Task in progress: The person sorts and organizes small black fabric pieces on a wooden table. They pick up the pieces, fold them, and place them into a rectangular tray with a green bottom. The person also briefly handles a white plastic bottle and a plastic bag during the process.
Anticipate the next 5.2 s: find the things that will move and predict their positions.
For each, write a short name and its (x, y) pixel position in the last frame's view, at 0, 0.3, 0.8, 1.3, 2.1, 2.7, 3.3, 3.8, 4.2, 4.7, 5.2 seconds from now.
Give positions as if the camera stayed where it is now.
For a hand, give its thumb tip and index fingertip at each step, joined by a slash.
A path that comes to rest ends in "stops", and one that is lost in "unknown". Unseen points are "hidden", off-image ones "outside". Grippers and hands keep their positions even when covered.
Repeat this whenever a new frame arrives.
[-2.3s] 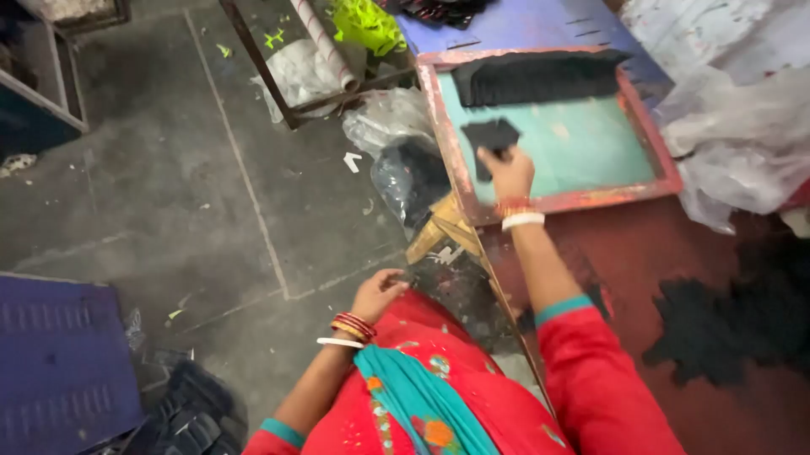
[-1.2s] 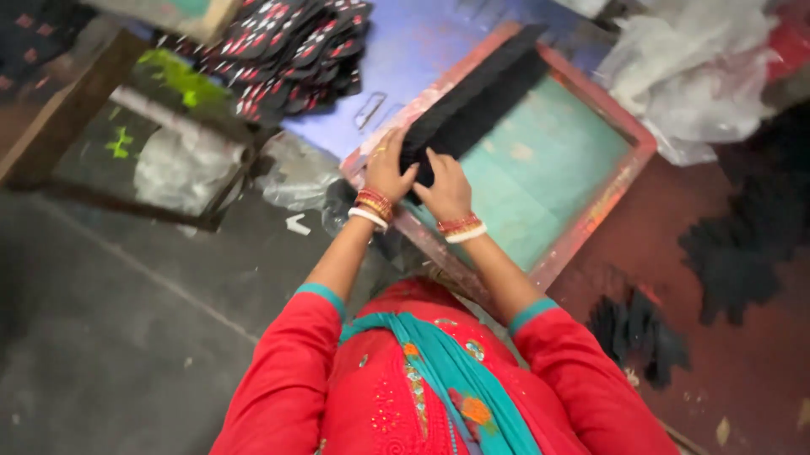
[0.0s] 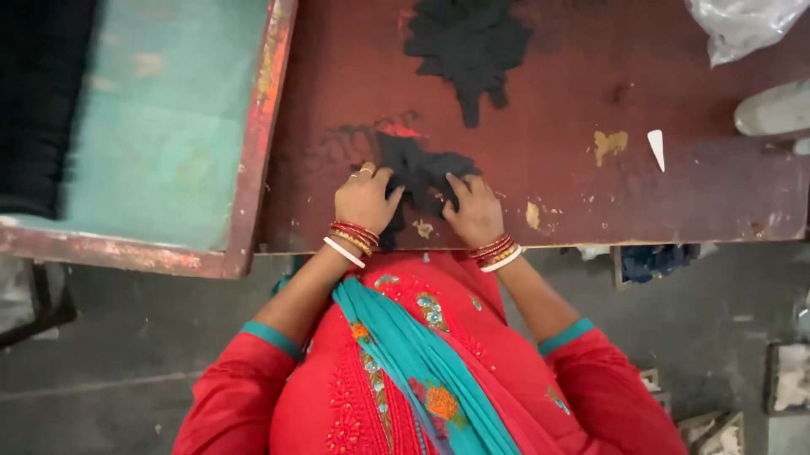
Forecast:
bundle of black fabric pieces: (418, 177) (407, 169) (393, 188) (404, 160) (443, 137) (412, 167) (370, 185) (366, 182) (361, 179) (365, 183) (371, 184)
left hand: (401, 186)/(387, 175) (407, 202)/(401, 186) (365, 210)/(350, 205) (420, 171)/(400, 171) (425, 178)/(362, 140) (412, 194)/(375, 139) (374, 198)/(341, 158) (368, 203)/(332, 153) (369, 196)/(332, 152) (369, 202)/(333, 152) (371, 198)/(346, 158)
right hand: (449, 202)/(450, 174) (434, 182)/(437, 161) (413, 201)/(424, 168) (417, 205)/(419, 175) (440, 158)/(438, 145) (425, 174)/(412, 145) (392, 199)/(370, 159) (385, 196)/(373, 156) (371, 187)/(356, 130) (380, 200)/(366, 141) (377, 183)/(376, 136)

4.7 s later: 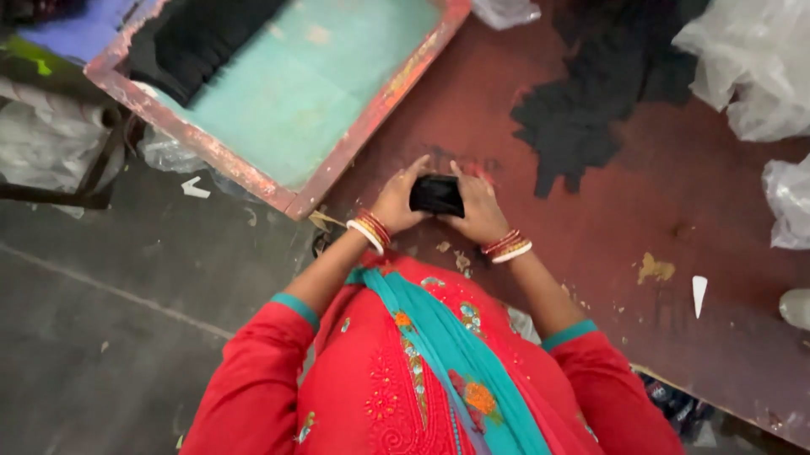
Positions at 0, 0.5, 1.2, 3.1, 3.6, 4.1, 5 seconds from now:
bundle of black fabric pieces: (437, 195) (442, 198) (448, 194) (484, 206) (502, 235) (338, 159) (215, 141)
left hand: (431, 212)/(427, 157) (431, 211)/(431, 168) (428, 210)/(433, 163) (479, 220)/(483, 185) (485, 256)/(500, 215) (240, 157)/(239, 150) (214, 153)/(216, 120)
right hand: (439, 216)/(454, 163) (450, 199)/(469, 162) (459, 215)/(462, 205) unknown

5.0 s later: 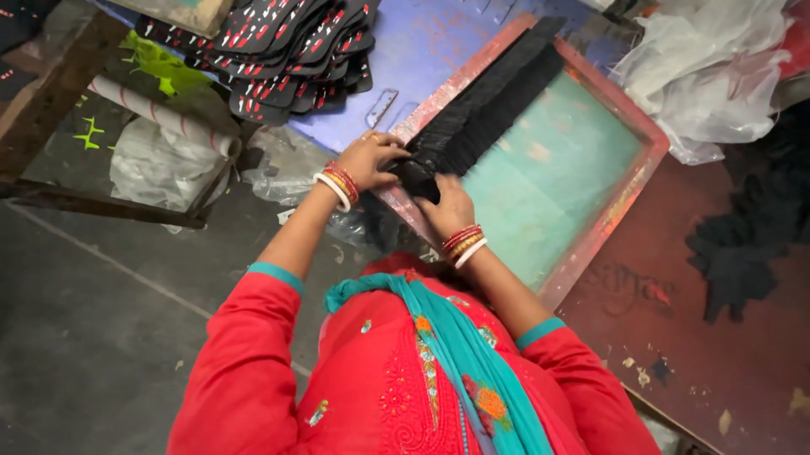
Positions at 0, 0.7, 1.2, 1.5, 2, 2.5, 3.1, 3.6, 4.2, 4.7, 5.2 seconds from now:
bundle of black fabric pieces: (416, 177) (408, 162) (411, 154) (409, 152) (401, 149) (401, 149) hidden hidden hidden hidden hidden
loose pile of black fabric pieces: (743, 253) (743, 253) (743, 253) (743, 253) (743, 253) (743, 253) (743, 253) (774, 288) (732, 321) (724, 327) (724, 327)
black fabric cutout: hidden hidden hidden hidden hidden hidden hidden hidden (795, 185) (789, 180) (714, 236)
left hand: (394, 182)/(407, 154) (421, 184)/(396, 131) (415, 149)/(400, 113) (414, 149)/(387, 101) (411, 158)/(371, 97) (471, 204)/(470, 182) (654, 336)/(668, 325) outside (741, 300)/(754, 275) (769, 201)/(782, 171) (713, 241)/(695, 231)
right hand: (417, 200)/(435, 175) (443, 200)/(447, 183) (460, 187)/(447, 176) (430, 150)/(456, 123) (512, 195)/(521, 172) (608, 325)/(610, 315) (768, 367)/(764, 358) outside (770, 302)/(787, 296) outside outside

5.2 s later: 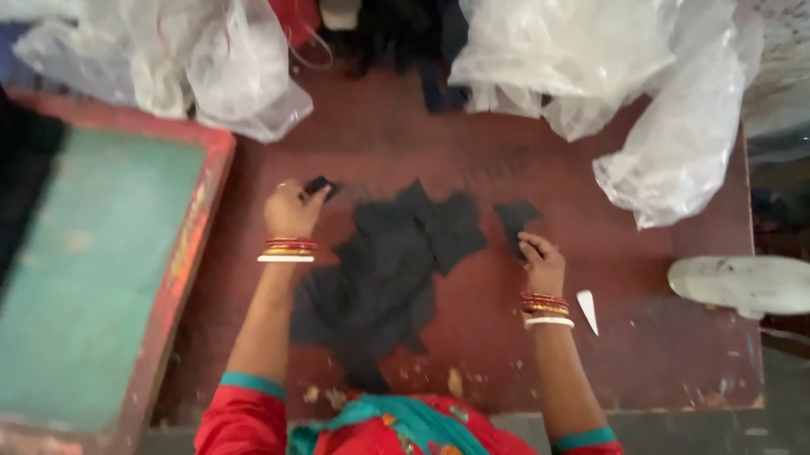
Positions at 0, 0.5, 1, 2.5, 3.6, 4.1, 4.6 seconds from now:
white plastic bottle: (744, 284) (744, 284) (744, 284) (776, 265) (724, 264) (719, 305) (719, 305)
black fabric cutout: (319, 188) (448, 315) hidden hidden hidden hidden hidden
black fabric cutout: (515, 224) (481, 304) (461, 302) (461, 302) (461, 302) (459, 308) (461, 310)
left hand: (328, 189)/(309, 192) (442, 315)/(430, 307) (415, 338)/(411, 331) (750, 270)/(790, 233) (606, 272)/(585, 253) (468, 333)/(456, 319) (475, 333)/(466, 321)
right hand: (521, 241)/(520, 232) (517, 316)/(513, 305) (535, 234)/(526, 224) outside (743, 224)/(750, 223) (639, 285)/(631, 275) (496, 327)/(489, 325)

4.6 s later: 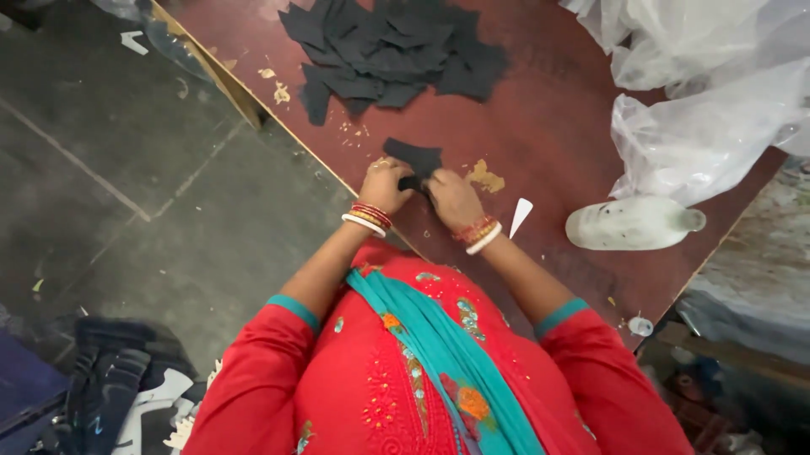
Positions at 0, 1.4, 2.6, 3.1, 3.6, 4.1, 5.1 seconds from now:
black fabric cutout: (415, 162) (437, 177) (282, 68) (282, 68) (282, 68) hidden hidden
black fabric cutout: (318, 95) (318, 95) (366, 143) (274, 80) hidden hidden hidden
black fabric cutout: hidden hidden hidden hidden (401, 161) (380, 170) (384, 183)
left hand: (410, 190)/(411, 174) (414, 175)/(413, 157) (377, 188)/(374, 166) (316, 113)/(295, 92) (378, 171)/(379, 155) (368, 185)/(359, 162) (380, 192)/(374, 175)
right hand: (431, 191)/(426, 185) (447, 205)/(444, 197) (390, 173)/(385, 166) (436, 190)/(432, 182) (434, 174)/(430, 166) (400, 167)/(395, 159) (388, 176)/(382, 166)

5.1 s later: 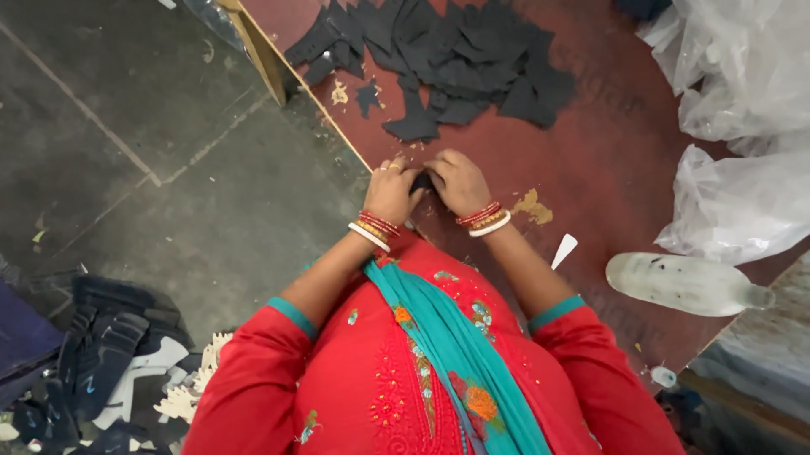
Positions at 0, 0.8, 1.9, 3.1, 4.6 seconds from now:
loose pile of black fabric pieces: (458, 63) (458, 63) (458, 63) (497, 83) (502, 88)
black fabric cutout: (423, 181) (320, 48) stops
black fabric cutout: (414, 119) (414, 119) (425, 160) hidden (385, 97)
left hand: (421, 193)/(417, 173) (385, 117)/(377, 94) (410, 169)/(408, 148) (438, 136)/(442, 104) (452, 197)/(450, 177)
right hand: (434, 178)/(429, 167) (486, 192)/(486, 183) (454, 182)/(452, 175) (517, 199)/(515, 190) (471, 197)/(468, 187)

